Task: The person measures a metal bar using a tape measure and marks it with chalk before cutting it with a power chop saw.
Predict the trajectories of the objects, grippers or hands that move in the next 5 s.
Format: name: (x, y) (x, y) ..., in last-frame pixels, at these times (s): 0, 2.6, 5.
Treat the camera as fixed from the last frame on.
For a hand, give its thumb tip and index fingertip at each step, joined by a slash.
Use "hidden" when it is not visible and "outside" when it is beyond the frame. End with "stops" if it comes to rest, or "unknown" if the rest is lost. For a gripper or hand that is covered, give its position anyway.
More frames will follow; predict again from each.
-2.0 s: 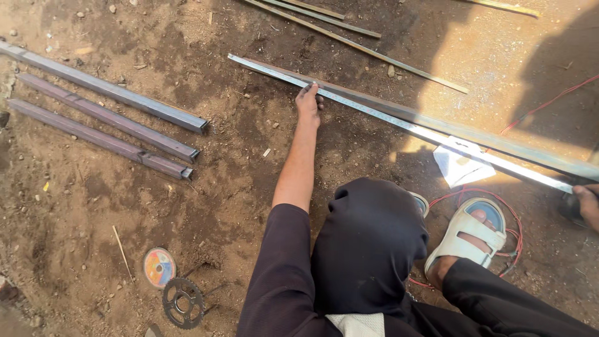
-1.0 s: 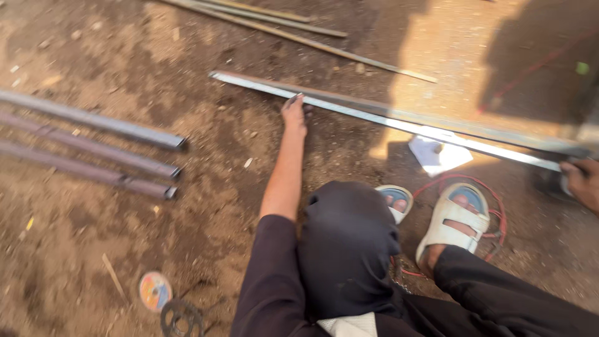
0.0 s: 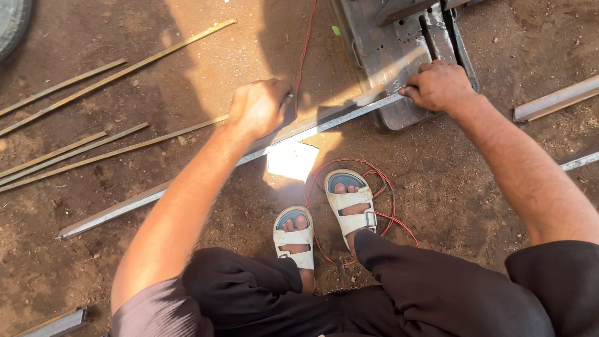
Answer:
tape measure: (248, 157) (241, 168) (244, 151)
left hand: (291, 96)/(285, 93) (155, 209)/(153, 210) (142, 192)/(143, 191)
right hand: (403, 94)/(413, 87) (378, 93)/(390, 85) unknown

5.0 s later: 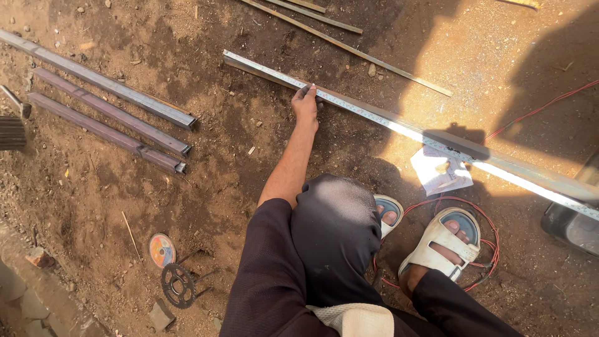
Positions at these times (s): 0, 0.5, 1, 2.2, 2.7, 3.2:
tape measure: (412, 134) (415, 137) (422, 140) (416, 147) (417, 143) (422, 144)
left hand: (313, 87)/(313, 86) (314, 90)/(314, 91) (318, 93)/(318, 93) (311, 99)/(310, 99) (304, 88)/(304, 89) (306, 91)/(306, 90)

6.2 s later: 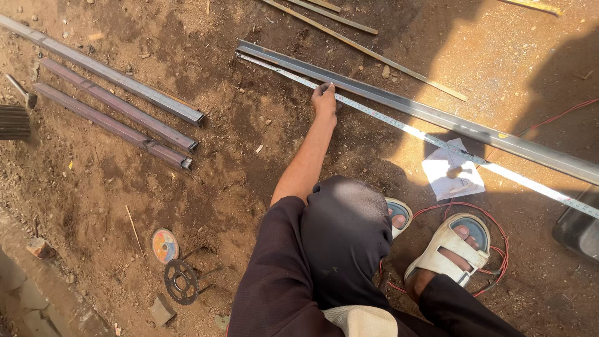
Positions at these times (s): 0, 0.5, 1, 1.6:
tape measure: (419, 134) (424, 133) (412, 126) (446, 139)
long rusty angle-iron bar: hidden (427, 123) (415, 118) (473, 137)
left hand: (331, 85)/(331, 85) (329, 76)/(328, 74) (315, 81)/(312, 81) (588, 129)/(589, 127)

